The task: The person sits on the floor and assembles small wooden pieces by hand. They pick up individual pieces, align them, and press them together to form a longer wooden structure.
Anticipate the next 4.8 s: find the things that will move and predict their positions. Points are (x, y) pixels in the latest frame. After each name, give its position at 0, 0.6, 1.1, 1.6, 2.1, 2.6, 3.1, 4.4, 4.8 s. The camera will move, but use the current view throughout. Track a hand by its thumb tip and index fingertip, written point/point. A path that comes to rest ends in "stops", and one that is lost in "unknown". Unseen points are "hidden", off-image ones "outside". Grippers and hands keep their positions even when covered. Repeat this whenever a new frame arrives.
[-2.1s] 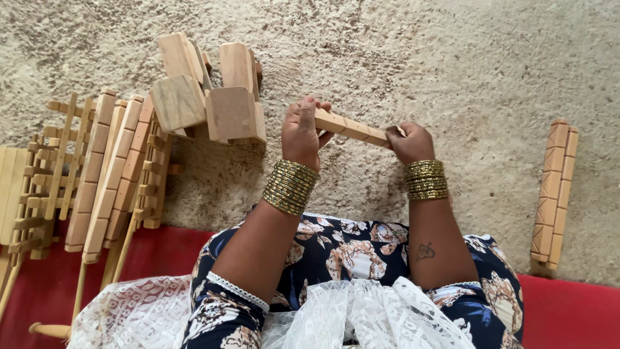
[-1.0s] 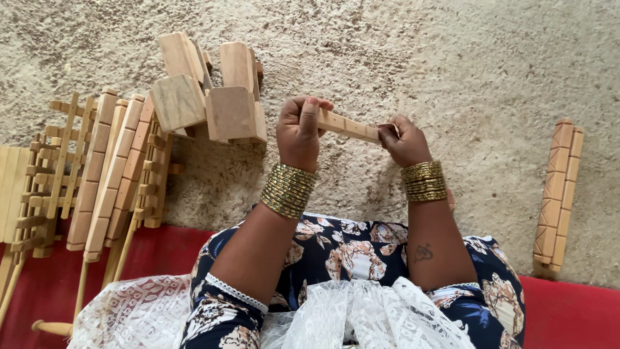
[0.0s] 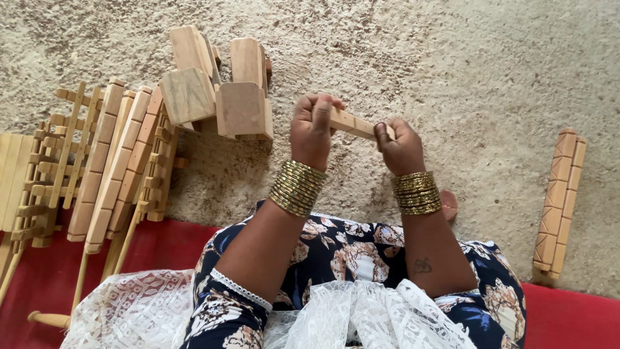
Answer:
grooved wooden stick: (355, 125) (365, 131) (355, 123) (366, 128) (371, 133) (356, 130) (357, 141) (354, 140) (366, 146)
left hand: (325, 97)/(330, 104) (352, 113)/(356, 116) (323, 99)/(343, 105) (332, 104)/(350, 87) (348, 112)/(370, 105) (315, 101)/(320, 93) (307, 114)/(312, 108) (314, 99)/(315, 94) (318, 110)/(325, 103)
right hand: (378, 126)/(378, 136) (381, 122)/(381, 129) (376, 127)/(370, 127) (372, 132)/(374, 108) (379, 154)/(381, 127) (383, 135)/(382, 129) (405, 132)/(400, 133) (390, 146)/(388, 130) (354, 167)/(346, 138)

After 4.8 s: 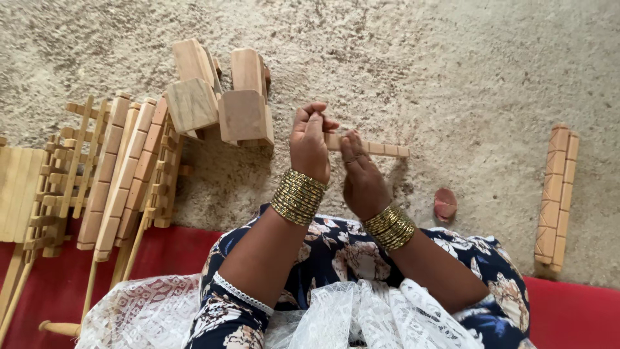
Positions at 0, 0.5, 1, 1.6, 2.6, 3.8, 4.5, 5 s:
grooved wooden stick: (364, 147) (360, 145) (357, 145) (357, 145) (360, 149) (354, 150) (356, 153) (350, 149)
small reddish-brown sandpaper piece: hidden hidden hidden (379, 146) (382, 151) (368, 165) (374, 156) (364, 162)
left hand: (317, 114)/(323, 108) (318, 115)/(321, 106) (310, 115)/(311, 107) (323, 116)/(326, 108) (332, 120)/(338, 113) (341, 123)/(347, 118) (343, 125)/(350, 120) (334, 123)/(339, 117)
right hand: (354, 168)/(345, 140) (373, 166)/(370, 140) (369, 162)/(363, 143) (377, 145)/(376, 142) (380, 142)/(380, 145) (366, 153)/(365, 158) (376, 142)/(373, 140) (362, 152)/(359, 149)

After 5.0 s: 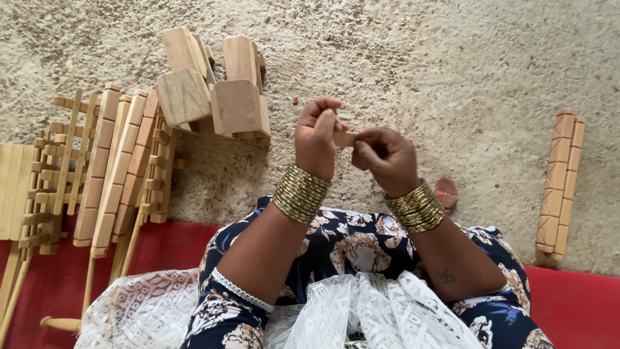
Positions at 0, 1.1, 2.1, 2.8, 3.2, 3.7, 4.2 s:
small reddish-brown sandpaper piece: (363, 153) hidden (391, 134) (387, 150) (387, 139) (387, 136) hidden
left hand: (331, 113)/(337, 107) (277, 96)/(280, 101) (296, 95)/(294, 94) (296, 95)/(293, 93) (298, 96)/(296, 94) stops
right hand: (361, 143)/(358, 139) (387, 138)/(379, 118) (404, 136)/(394, 123) (384, 143)/(382, 150) (383, 130)/(383, 132) (386, 125)/(386, 127) (412, 124)/(406, 115)

